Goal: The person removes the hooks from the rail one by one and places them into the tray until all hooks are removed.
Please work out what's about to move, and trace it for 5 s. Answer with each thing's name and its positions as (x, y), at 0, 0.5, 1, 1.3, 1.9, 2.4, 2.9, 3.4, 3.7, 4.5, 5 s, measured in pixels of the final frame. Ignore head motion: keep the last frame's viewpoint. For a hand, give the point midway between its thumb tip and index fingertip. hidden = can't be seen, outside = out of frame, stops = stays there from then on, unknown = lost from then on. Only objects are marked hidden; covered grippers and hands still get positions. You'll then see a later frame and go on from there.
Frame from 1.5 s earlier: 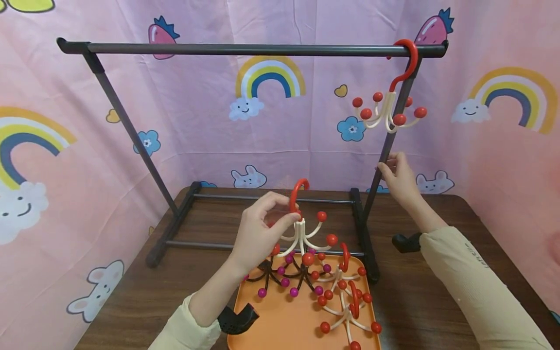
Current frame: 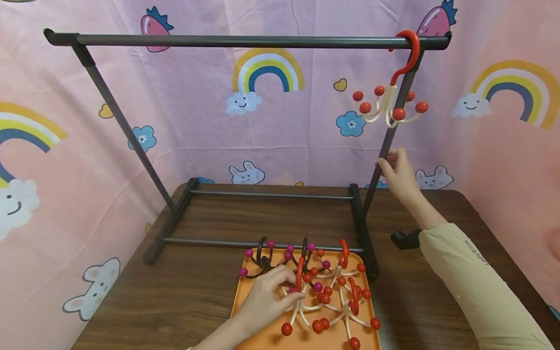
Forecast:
red and cream multi-prong hook: (299, 299) (303, 313) stops
red and cream multi-prong hook: (392, 88) (392, 88) (392, 88) (392, 88) (392, 88) (392, 88) (392, 88) (396, 89) (391, 90) (371, 80) (348, 74)
left hand: (294, 294) (296, 312) (286, 289) (290, 258) (330, 202) (365, 137) (397, 74) (409, 65) (404, 70) (374, 53) (349, 48)

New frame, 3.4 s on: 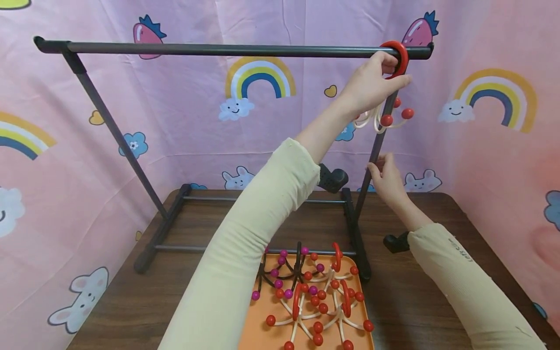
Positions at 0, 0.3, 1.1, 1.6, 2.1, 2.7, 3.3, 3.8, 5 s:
red and cream multi-prong hook: (383, 95) (379, 97) (360, 87) (337, 82) (321, 104) (293, 153) (274, 209) (258, 249) (255, 295)
left hand: (394, 73) (390, 78) (361, 62) (336, 57) (318, 83) (287, 138) (267, 197) (248, 243) (246, 290)

